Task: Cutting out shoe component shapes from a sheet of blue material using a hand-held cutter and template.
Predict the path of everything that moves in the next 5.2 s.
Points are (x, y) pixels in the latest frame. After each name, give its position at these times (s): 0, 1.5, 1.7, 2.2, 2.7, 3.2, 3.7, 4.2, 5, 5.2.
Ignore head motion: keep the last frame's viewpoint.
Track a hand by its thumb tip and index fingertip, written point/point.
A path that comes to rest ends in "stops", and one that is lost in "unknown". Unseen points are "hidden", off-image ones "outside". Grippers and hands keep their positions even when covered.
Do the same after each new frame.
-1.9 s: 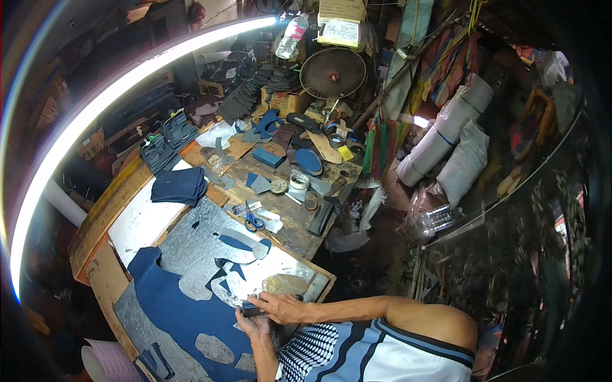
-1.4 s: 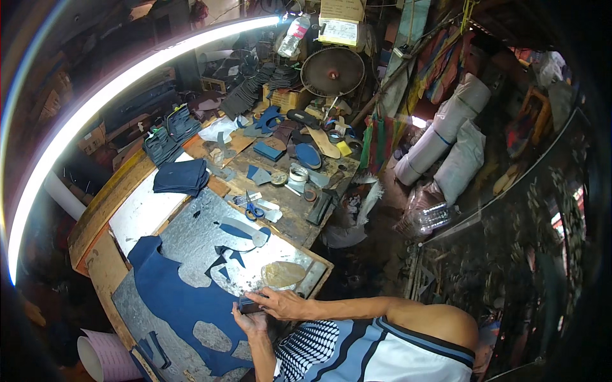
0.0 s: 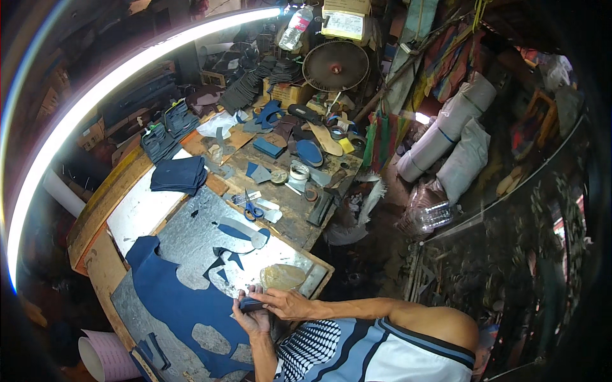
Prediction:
small stack of blue cut pieces: (251, 305) (254, 177) stops
four-sided metal template: (261, 174) (259, 171) (260, 171) (248, 165) (251, 166) (248, 173) (245, 183) stops
hand-held cutter: hidden (284, 176) (285, 176) (275, 164) (275, 161) (274, 213) (275, 288) (270, 232) (283, 235) (282, 306)
long curved metal template: (244, 230) (244, 230) (244, 230) (244, 230) (244, 230) (244, 230) (244, 230) (244, 230) (244, 223) (236, 300)
left hand: (231, 300)/(243, 291) (216, 328)/(222, 323) (216, 328)/(222, 322) (215, 327)/(221, 323) (215, 325)/(221, 321) (203, 331)/(204, 328) (198, 350)/(192, 348) (232, 304)/(211, 296) (259, 357)/(242, 352) unknown
right hand: (266, 308)/(251, 294) (265, 171)/(271, 171) (266, 170)/(271, 171) (254, 162)/(258, 159) (255, 162)/(260, 161) (263, 155)/(270, 155) (271, 296)/(266, 286) (266, 243)/(269, 229) (262, 229)/(262, 226) (260, 302)/(258, 299)

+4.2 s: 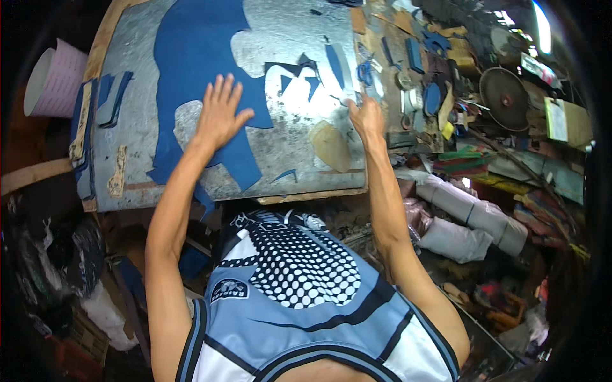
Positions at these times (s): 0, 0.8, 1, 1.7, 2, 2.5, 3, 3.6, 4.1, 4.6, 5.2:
hand-held cutter: (359, 99) (364, 115) (300, 168) (289, 178) (331, 172) (318, 164) (310, 192) (319, 159) (301, 100) hidden hidden
long curved metal template: (344, 73) (352, 68) (263, 117) (239, 164) (311, 119) (298, 109) (287, 145) (304, 91) (261, 47) stops
left hand: (249, 113)/(236, 85) (215, 193)/(203, 171) unknown
right hand: (346, 102)/(359, 97) (357, 90)/(358, 87) (287, 142)/(285, 137) (279, 176)/(275, 167) (325, 144)/(324, 138) (314, 136)/(314, 129) (299, 172)/(296, 165) (312, 127)/(312, 114) (298, 99)/(298, 88) (352, 97)/(369, 95) (368, 104)/(380, 109)

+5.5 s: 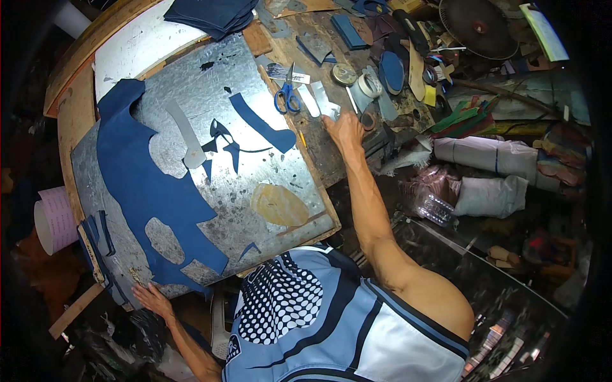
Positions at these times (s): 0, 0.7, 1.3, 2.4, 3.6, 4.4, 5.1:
blue-handled scissors: (287, 95) (287, 95) (321, 92) (328, 104) stops
right hand: (324, 118)/(341, 113) (314, 98)/(330, 94) (318, 89)/(325, 78) (324, 70)/(325, 68) (253, 222)/(255, 229) (259, 214)/(266, 216) (255, 219)/(261, 224)

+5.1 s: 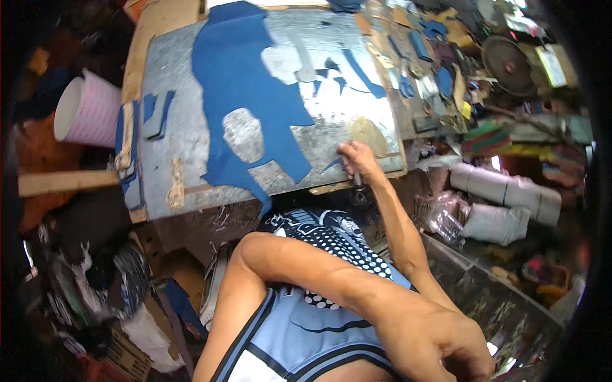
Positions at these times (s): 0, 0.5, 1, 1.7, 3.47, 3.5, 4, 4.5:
hand-held cutter: (356, 174) (341, 175) (379, 158) hidden hidden hidden hidden hidden
left hand: outside (466, 247)/(467, 261) (324, 169)/(320, 149) (321, 178)/(312, 158) (326, 186)/(317, 165) (326, 185)/(317, 165) unknown
right hand: (339, 144)/(339, 153) (325, 149)/(327, 158) (371, 130)/(364, 136) (430, 108)/(431, 108) (408, 77)/(414, 65) (407, 77)/(413, 65) (401, 65)/(407, 60) (375, 65)/(377, 54)

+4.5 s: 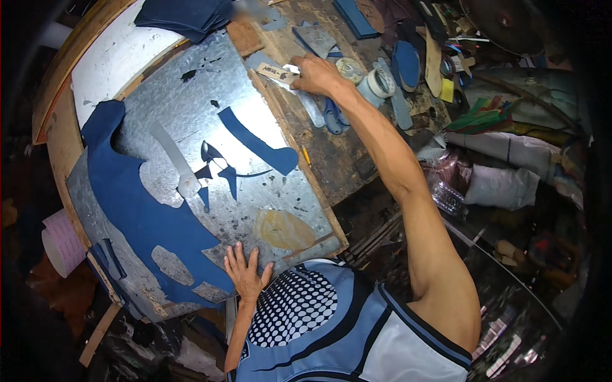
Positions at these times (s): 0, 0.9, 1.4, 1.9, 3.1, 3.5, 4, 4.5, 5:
hand-held cutter: hidden hidden hidden (295, 224) (311, 245) (316, 246) (306, 262) (287, 253) (246, 252)
short metal template with rounded end: hidden (330, 108) (323, 106) (278, 232) (295, 226) (298, 229) (274, 228) (245, 232) (215, 252)
blue-handled scissors: (334, 114) (306, 130) (325, 124) stops
yellowish oval slab: (286, 230) (286, 230) (286, 230) (272, 230) (284, 220) stops
right hand: (296, 86)/(297, 63) (308, 152)/(318, 121) (327, 144)/(331, 119) (288, 230)/(286, 208) (301, 249)/(310, 231) (303, 249)/(315, 233) (294, 247)/(295, 233) (268, 244)/(265, 231) (239, 259)/(236, 248)

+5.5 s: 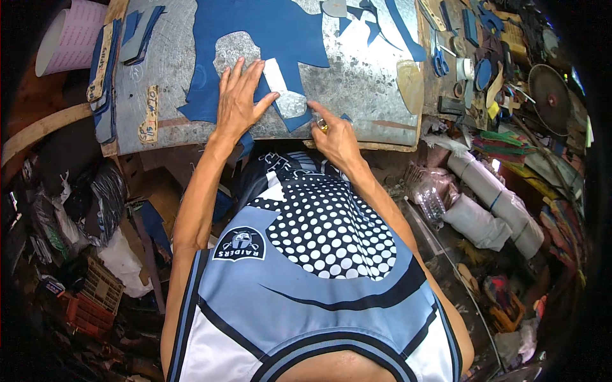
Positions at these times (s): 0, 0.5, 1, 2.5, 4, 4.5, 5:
hand-held cutter: (321, 124) (323, 120) (319, 126) (342, 165) (282, 78) (286, 86) (289, 109)
short metal template with rounded end: (283, 90) (285, 89) (283, 96) (288, 91) hidden (282, 69) (294, 85)
left hand: (274, 94)/(262, 61) (278, 96)/(266, 62) (275, 103)/(264, 72) (285, 104)/(279, 80) (338, 89)/(316, 64) (331, 85)/(309, 68) (282, 91)/(290, 89)
right hand: (316, 125)/(313, 103) (318, 122)/(314, 99) (314, 129)/(310, 105) (347, 140)/(334, 135) (278, 81)/(280, 71) (285, 89)/(286, 78) (293, 117)/(293, 104)

